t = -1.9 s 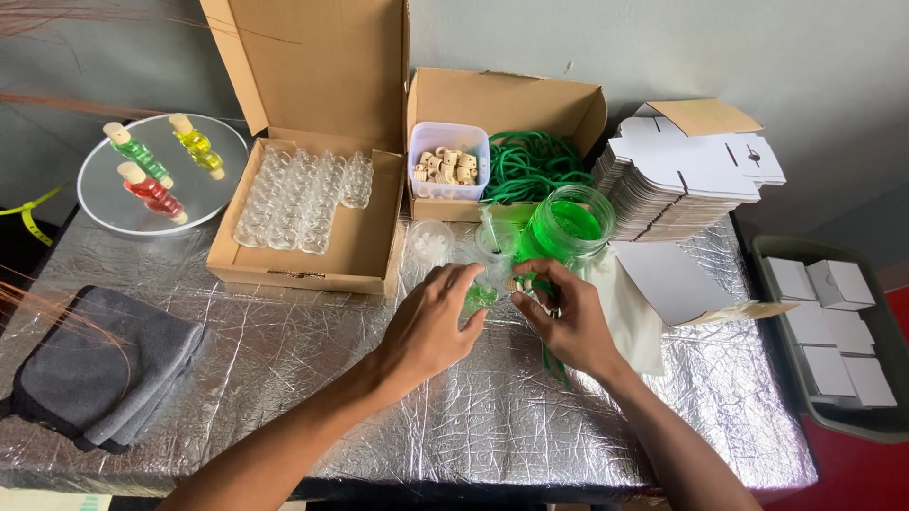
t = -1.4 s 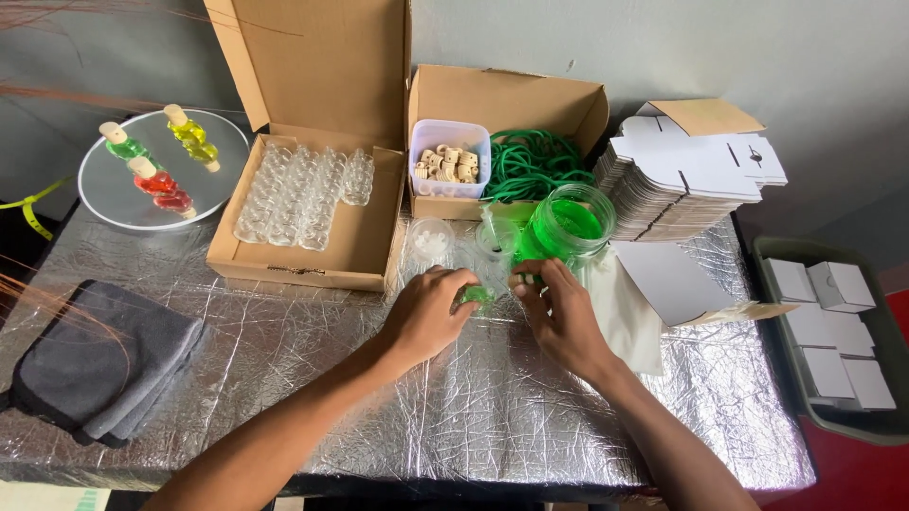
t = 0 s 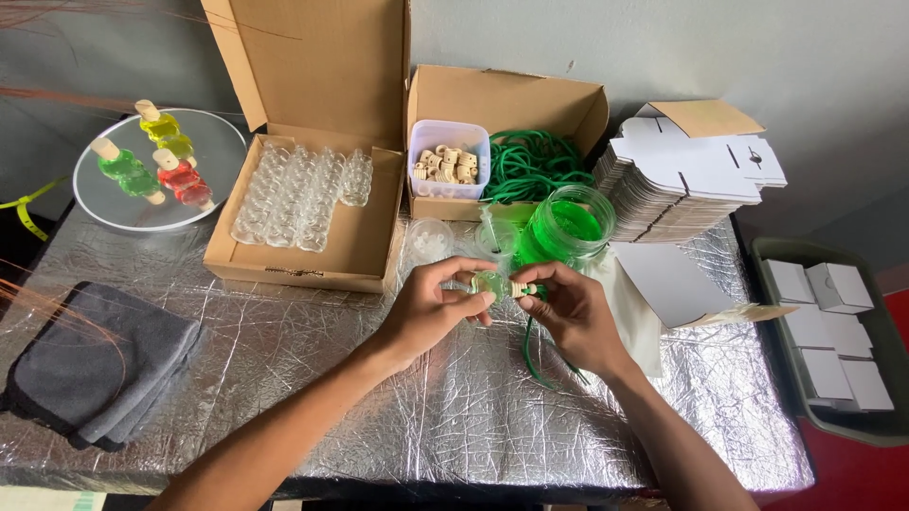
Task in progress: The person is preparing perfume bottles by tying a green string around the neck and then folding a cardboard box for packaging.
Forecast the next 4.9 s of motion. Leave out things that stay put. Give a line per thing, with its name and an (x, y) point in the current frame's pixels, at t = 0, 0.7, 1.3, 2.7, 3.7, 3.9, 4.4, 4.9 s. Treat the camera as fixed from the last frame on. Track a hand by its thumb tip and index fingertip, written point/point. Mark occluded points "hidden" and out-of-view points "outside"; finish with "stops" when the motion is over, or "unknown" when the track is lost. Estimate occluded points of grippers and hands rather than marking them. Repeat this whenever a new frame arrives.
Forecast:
left hand: (493, 299)/(497, 268) (499, 309)/(501, 271) (493, 313)/(502, 284) (496, 299)/(493, 269) (492, 314)/(492, 269) (508, 342)/(488, 263) (494, 300)/(494, 261) (495, 293)/(498, 277)

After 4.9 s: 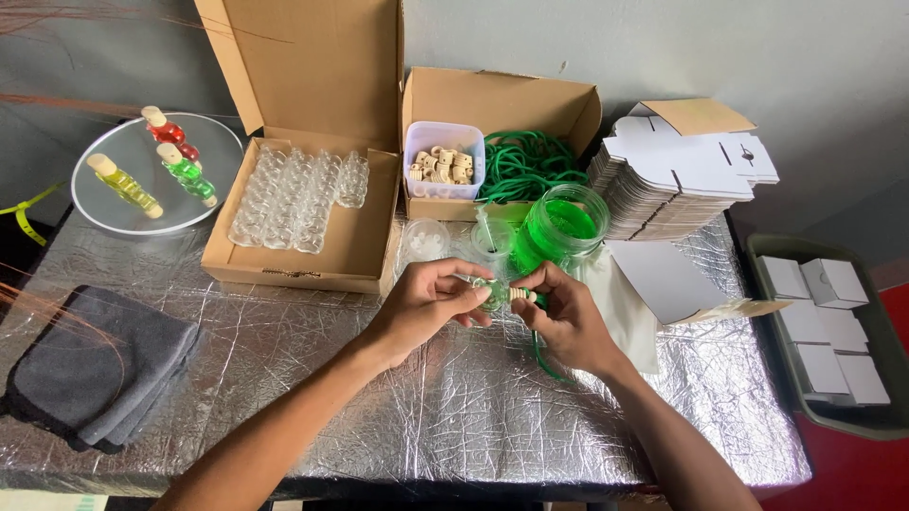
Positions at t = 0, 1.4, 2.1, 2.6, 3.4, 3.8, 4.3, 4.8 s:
left hand: (490, 292)/(494, 277) (501, 344)/(476, 297) (485, 303)/(478, 317) (480, 275)/(488, 364) (491, 289)/(487, 333) (501, 309)/(493, 337) (509, 324)/(490, 327) (509, 320)/(498, 315)
right hand: (513, 302)/(513, 293) (516, 303)/(514, 298) (514, 316)/(514, 307) (514, 319)/(514, 309) (514, 304)/(511, 312) (515, 302)/(524, 324) (518, 301)/(530, 324) (512, 299)/(516, 309)

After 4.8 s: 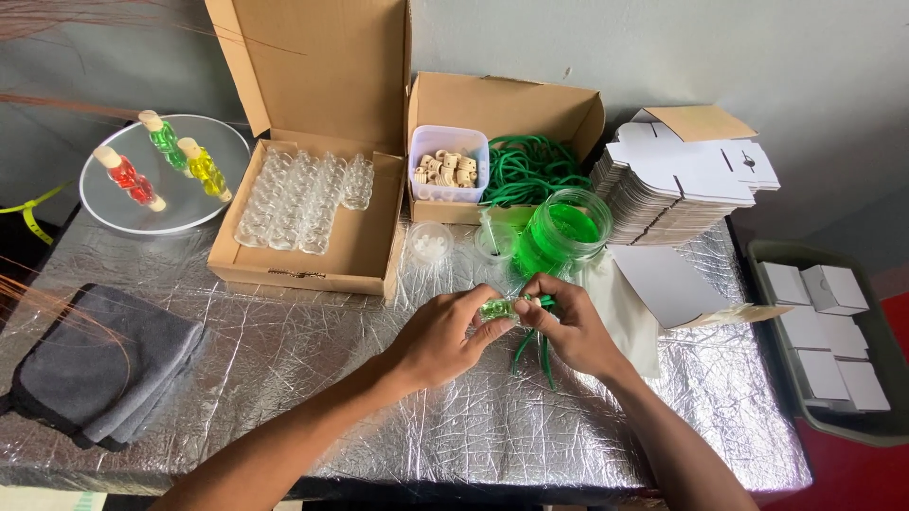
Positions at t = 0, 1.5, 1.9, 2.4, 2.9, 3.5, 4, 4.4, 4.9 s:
small glass bottle of green perfume: (496, 309) (491, 325) (490, 325) (491, 333) (490, 336) (489, 341) (489, 340) (486, 335) (492, 325)
wooden cap with green string: (527, 304) (512, 315) (516, 312) (505, 323) (505, 314) (502, 318) (502, 316) (500, 312) (498, 308)
left hand: (512, 323)/(501, 318) (506, 329)/(501, 322) (515, 331)/(511, 317) (493, 316)/(498, 309) (490, 308)/(498, 293) (497, 318)/(506, 307) (498, 321)/(504, 307) (493, 312)/(502, 303) (492, 307)/(499, 297)
right hand: (515, 301)/(519, 311) (507, 299)/(513, 319) (501, 301)/(502, 311) (543, 312)/(498, 343) (514, 324)/(489, 290) (480, 345)/(497, 341) (484, 341)/(509, 346) (489, 338)/(489, 328) (494, 330)/(495, 315)

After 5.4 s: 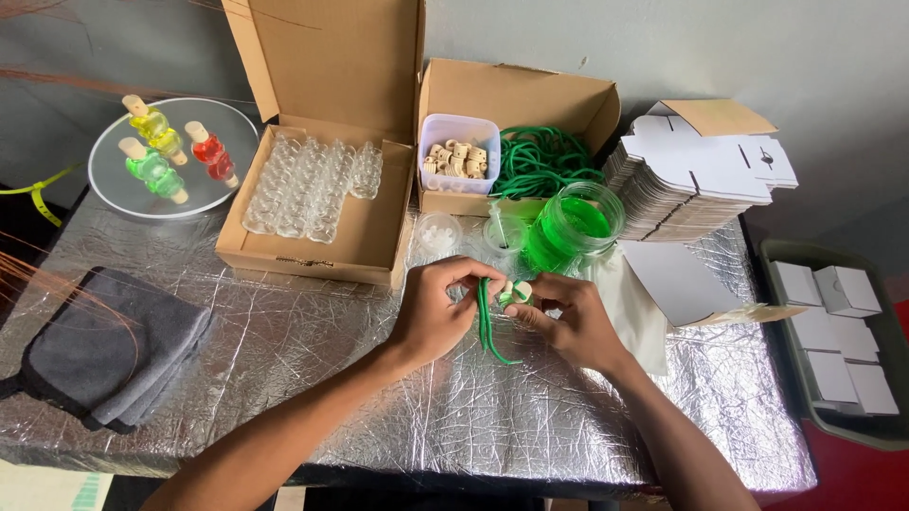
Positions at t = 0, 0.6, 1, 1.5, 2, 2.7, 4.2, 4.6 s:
small glass bottle of green perfume: (508, 302) (504, 304) (508, 306) (512, 306) (509, 310) (501, 312) (516, 306) (527, 298)
wooden cap with green string: (516, 291) (510, 294) (512, 294) (518, 295) (518, 300) (507, 299) (525, 293) (537, 285)
left hand: (496, 287)/(504, 283) (492, 287)/(496, 286) (483, 290)/(488, 287) (459, 296)/(491, 285) (501, 303)/(501, 306) (497, 303)/(499, 289) (500, 299)/(505, 294) (495, 289)/(500, 283)
right hand: (504, 311)/(513, 308) (500, 314)/(510, 309) (514, 311)/(524, 320) (517, 314)/(527, 321) (514, 318)/(517, 308) (504, 310)/(501, 293) (517, 312)/(512, 291) (528, 299)/(529, 277)

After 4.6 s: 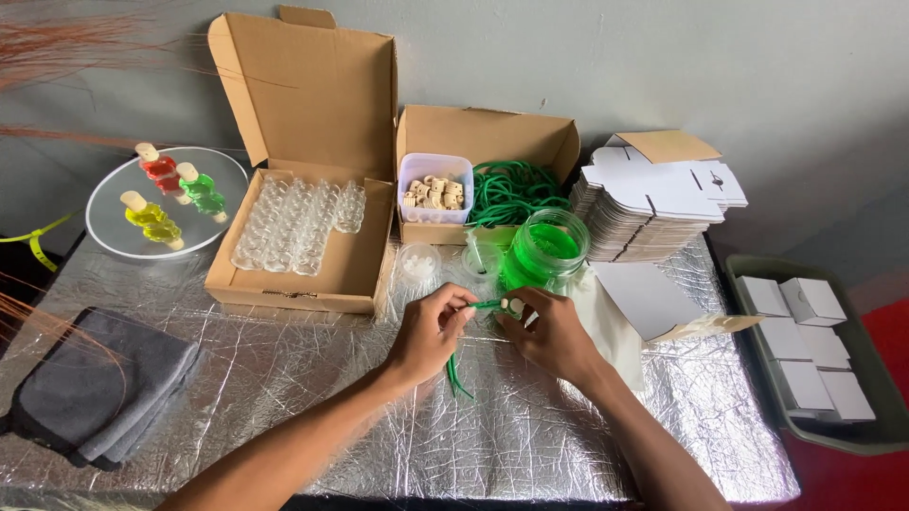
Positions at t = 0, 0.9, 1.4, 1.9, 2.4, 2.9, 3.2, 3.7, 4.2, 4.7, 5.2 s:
flat white and brown cardboard box blank: (663, 185) (663, 185) (663, 185) (663, 185) (663, 185) (663, 185) (663, 185) (658, 178) (660, 182) (657, 171) (639, 168)
left hand: (469, 310)/(474, 304) (455, 319)/(464, 318) (436, 325)/(452, 328) (439, 340)/(467, 323) (443, 337)/(470, 321) (443, 340)/(467, 329) (447, 338)/(468, 332) (452, 337)/(461, 340) stops
right hand: (500, 318)/(502, 298) (509, 332)/(508, 314) (513, 332)/(506, 312) (544, 334)/(534, 312) (613, 258)/(616, 238) (687, 215)/(719, 189) (667, 222)/(728, 189) (678, 210)/(721, 194) (682, 222)/(724, 197) (727, 206)/(715, 187) (725, 201)/(710, 185)

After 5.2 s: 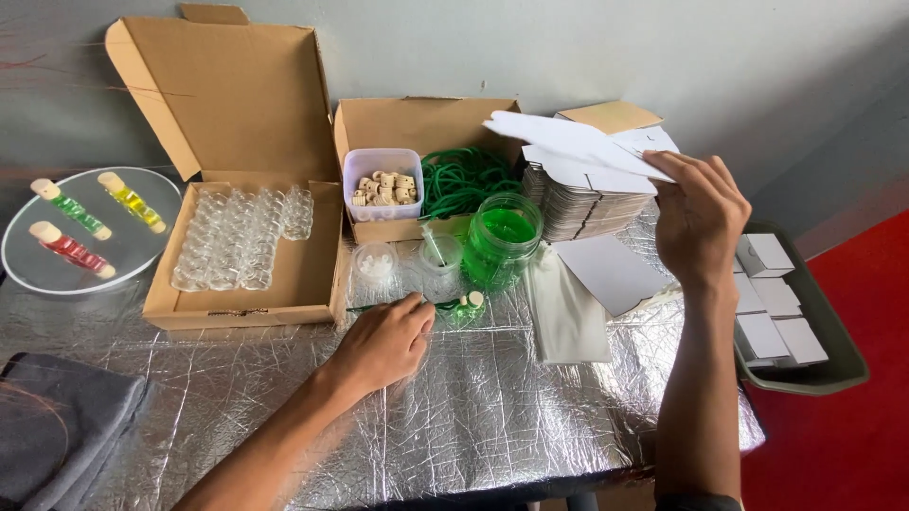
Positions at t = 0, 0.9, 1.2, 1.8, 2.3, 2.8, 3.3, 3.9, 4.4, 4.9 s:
flat white and brown cardboard box blank: (579, 145) (407, 267) (403, 291) (399, 309) (404, 325) (412, 320) (407, 336) (415, 296) stops
left hand: (413, 329)/(421, 334) (357, 265)/(370, 228) (378, 315)/(382, 273) (375, 324)/(385, 305) (385, 341)/(398, 320) (355, 332)/(414, 308) (406, 353)/(385, 365) (361, 322)/(357, 273) (359, 322)/(357, 275) (370, 325)/(387, 304)
right hand: (663, 170)/(646, 156) (466, 313)/(456, 295) (455, 319)/(444, 340) (430, 351)/(445, 368) (427, 357)/(431, 378) (436, 335)/(446, 354) (448, 389)/(431, 404) (433, 316)/(435, 284) (435, 309)/(453, 269) (436, 317)/(450, 291)

